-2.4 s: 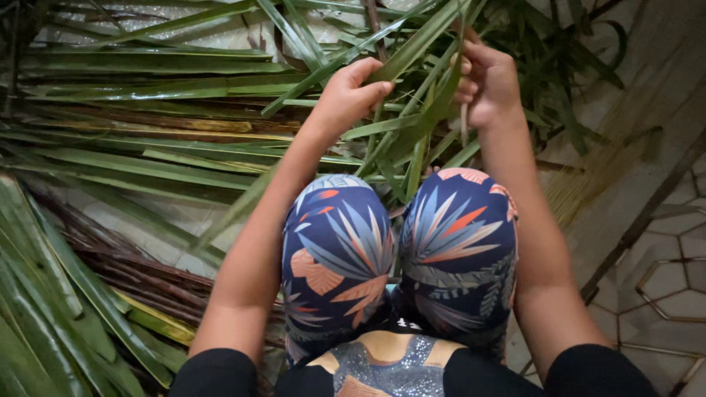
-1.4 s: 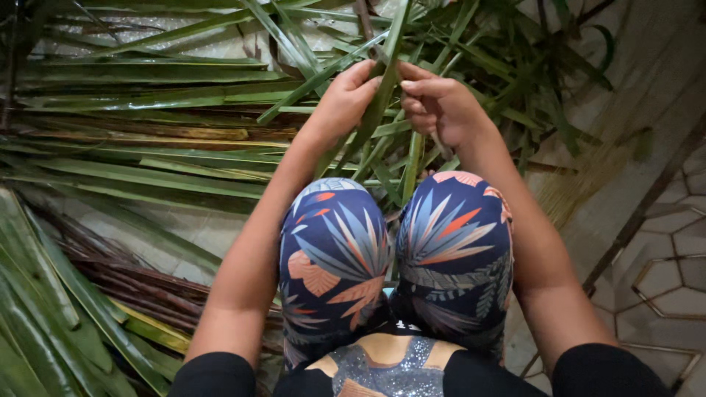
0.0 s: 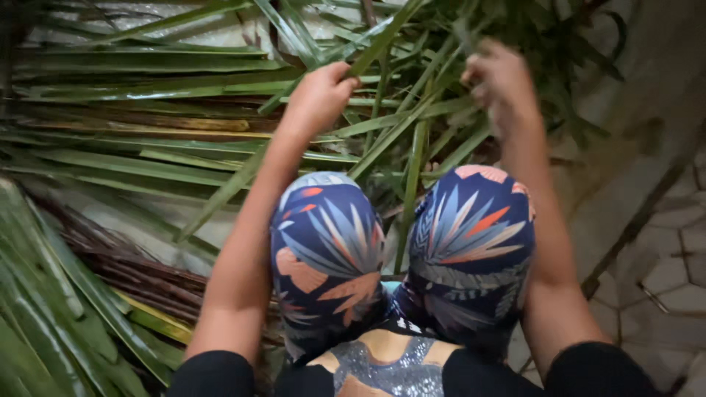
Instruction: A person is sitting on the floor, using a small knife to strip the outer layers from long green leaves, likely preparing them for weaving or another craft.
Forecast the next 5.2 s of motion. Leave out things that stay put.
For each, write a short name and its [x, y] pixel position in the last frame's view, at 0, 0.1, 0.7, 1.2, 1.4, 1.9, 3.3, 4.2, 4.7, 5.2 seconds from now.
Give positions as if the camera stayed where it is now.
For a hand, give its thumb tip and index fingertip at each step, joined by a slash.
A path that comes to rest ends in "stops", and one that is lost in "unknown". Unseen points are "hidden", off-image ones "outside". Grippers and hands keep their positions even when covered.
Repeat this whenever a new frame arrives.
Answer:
small knife with pale handle: [474, 68] [460, 78] [513, 69] [497, 52] [520, 45] [447, 59] [437, 82] [439, 77] [433, 79] [437, 83]
long green palm leaflet: [357, 67] [365, 65] [387, 90] [387, 78] [392, 70] [393, 52] [389, 54] [392, 53] [380, 51] [387, 47]
left hand: [356, 81]/[351, 91] [363, 80]/[355, 93] [346, 120]/[356, 111] [360, 111]/[369, 113] [348, 108]/[358, 100] [353, 76]/[361, 54] [375, 74]/[375, 82] [378, 71]/[380, 77] [352, 78]/[363, 72] [372, 65]/[375, 65]
right hand: [471, 57]/[475, 42] [454, 60]/[443, 50] [542, 25]/[535, 38] [509, 0]/[512, 14] outside/[539, 2] [443, 31]/[444, 35] [429, 65]/[420, 38] [434, 55]/[422, 21] [433, 53]/[423, 20] [437, 52]/[423, 46]

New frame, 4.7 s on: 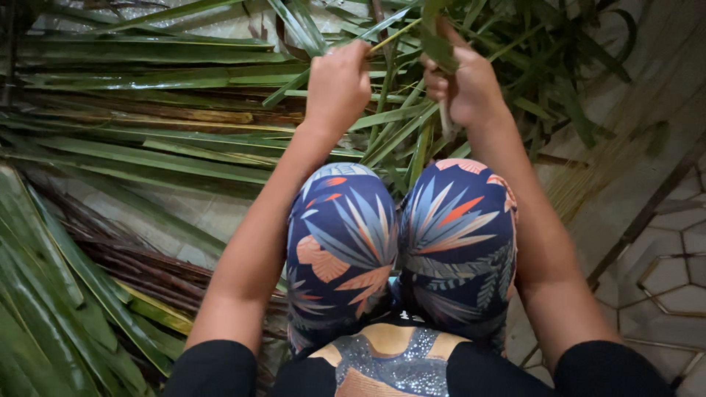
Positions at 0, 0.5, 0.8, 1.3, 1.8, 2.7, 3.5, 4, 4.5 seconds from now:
small knife with pale handle: [439, 72] [443, 76] [509, 61] [450, 78] [440, 79] [477, 66] [460, 78] [421, 76] [459, 72]
long green palm leaflet: [386, 42] [394, 38] [391, 45] [397, 56] [400, 47] [394, 51] [396, 59] [398, 45] [396, 58]
left hand: [358, 69]/[369, 63] [379, 55]/[382, 55] [369, 61]/[371, 61] [375, 72]/[381, 67] [383, 64]/[389, 56] [370, 68]/[378, 65] [377, 77]/[387, 75] [387, 54]/[391, 60] [383, 68]/[388, 77]
right hand: [439, 45]/[430, 11] [444, 43]/[430, 37] [525, 16]/[519, 9] [446, 52]/[430, 35] [434, 52]/[423, 25] [477, 32]/[472, 8] [456, 44]/[452, 18] [414, 69]/[404, 33] [455, 35]/[461, 34]

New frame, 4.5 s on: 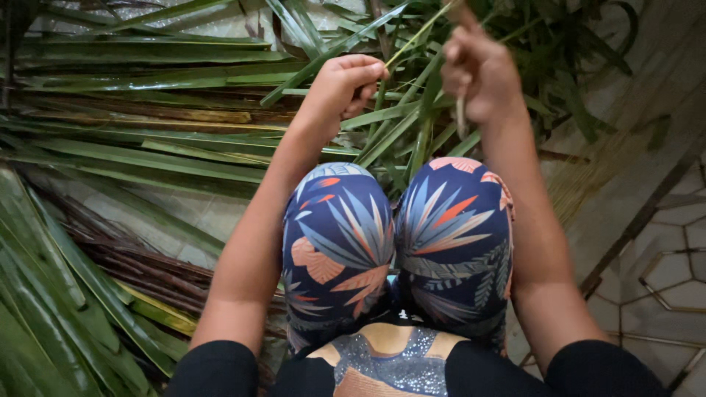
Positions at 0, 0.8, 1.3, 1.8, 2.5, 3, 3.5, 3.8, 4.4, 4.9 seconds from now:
small knife with pale handle: [459, 72] [429, 76] [444, 81] [418, 86] [417, 78] [453, 64] [432, 78] [457, 58] [463, 63] [456, 70]
long green palm leaflet: [395, 57] [403, 49] [394, 62] [393, 57] [399, 40] [397, 60] [392, 57] [382, 54] [384, 63] [387, 64]
left hand: [381, 68]/[386, 77] [392, 65]/[393, 63] [385, 75]/[386, 79] [381, 72]/[381, 77] [388, 57]/[397, 57] [383, 79]/[381, 86] [385, 69]/[386, 66] [376, 63]/[372, 70] [376, 70]/[373, 80] [378, 74]/[383, 75]
right hand: [454, 33]/[460, 33] [422, 56]/[416, 52] [437, 58]/[447, 63] [413, 79]/[397, 44] [409, 66]/[393, 38] [446, 38]/[441, 6] [422, 50]/[414, 50] [473, 4]/[454, 17] [469, 34]/[461, 6] [454, 30]/[457, 27]

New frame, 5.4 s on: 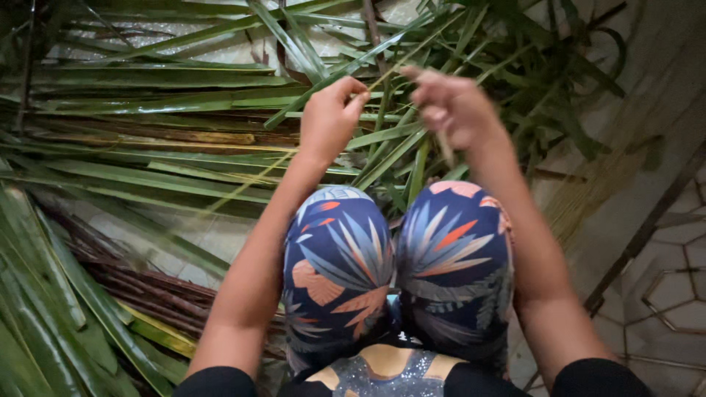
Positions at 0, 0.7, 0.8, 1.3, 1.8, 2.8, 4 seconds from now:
small knife with pale handle: [430, 110] [434, 107] [415, 103] [616, 37] [403, 120] [400, 107] [414, 111]
long green palm leaflet: [370, 88] [375, 84] [388, 91] [351, 110] [328, 83] [375, 102] [348, 110]
left hand: [366, 97]/[368, 99] [376, 86]/[380, 90] [386, 95]/[386, 100] [345, 120]/[332, 129] [328, 75]/[337, 77] [377, 96]/[387, 97] [363, 97]/[367, 98]
right hand: [420, 87]/[404, 73] [422, 80]/[408, 69] [407, 85]/[389, 81] outside [389, 114]/[383, 110] [391, 101]/[376, 87] [398, 85]/[386, 78]

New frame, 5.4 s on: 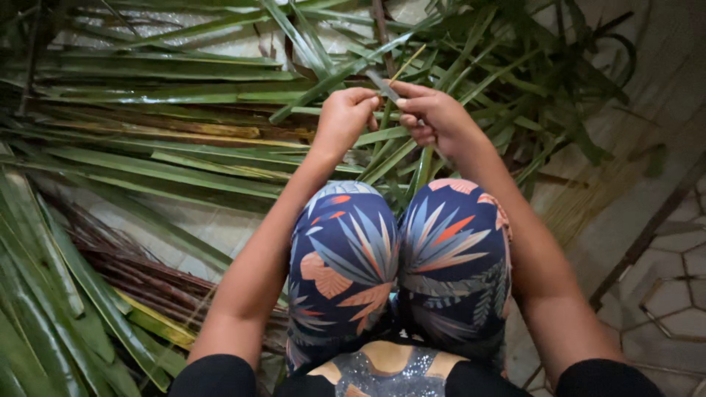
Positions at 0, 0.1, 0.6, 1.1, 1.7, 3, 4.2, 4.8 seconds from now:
small knife with pale handle: [404, 108] [432, 110] [466, 109] [476, 127] hidden [378, 93] [406, 107] [397, 106]
long green palm leaflet: [359, 114] [357, 117] [402, 130] [416, 103] hidden hidden hidden hidden
long green palm leaflet: hidden hidden hidden hidden [220, 190] [359, 68] [394, 62] [394, 68]
left hand: [378, 99]/[384, 95] [379, 105]/[383, 101] [394, 127]/[398, 126] [364, 112]/[365, 92] [277, 186]/[258, 202] [368, 108]/[359, 97] [389, 84]/[393, 86] [377, 94]/[378, 102]
right hand: [396, 101]/[391, 79] [420, 84]/[417, 66] [464, 70]/[468, 77] [450, 131]/[460, 134] [528, 238]/[530, 247] [363, 95]/[361, 64] [392, 89]/[389, 80] [390, 100]/[385, 89]

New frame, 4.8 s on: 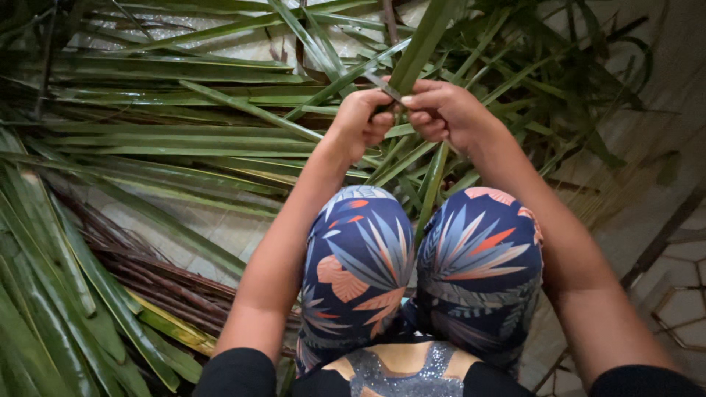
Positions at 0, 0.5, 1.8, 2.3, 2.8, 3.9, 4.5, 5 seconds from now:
small knife with pale handle: [410, 107] [443, 93] [425, 107] [452, 85] [425, 103] [466, 83] [437, 101] [426, 107]
long green palm leaflet: [408, 68] [399, 73] [396, 64] [398, 76] [398, 70] [394, 90] [399, 75] [399, 71]
left hand: [390, 94]/[391, 102] [389, 99]/[386, 108] [391, 91]/[385, 96] [389, 103]/[379, 112] [388, 94]/[393, 94] [367, 120]/[366, 125] [387, 95]/[392, 100] [393, 88]/[396, 83]
right hand: [404, 101]/[399, 90] [432, 74]/[441, 72] [417, 95]/[396, 76] [447, 61]/[446, 42] [415, 94]/[399, 74] [460, 59]/[466, 51] [425, 80]/[419, 57] [420, 96]/[403, 77]

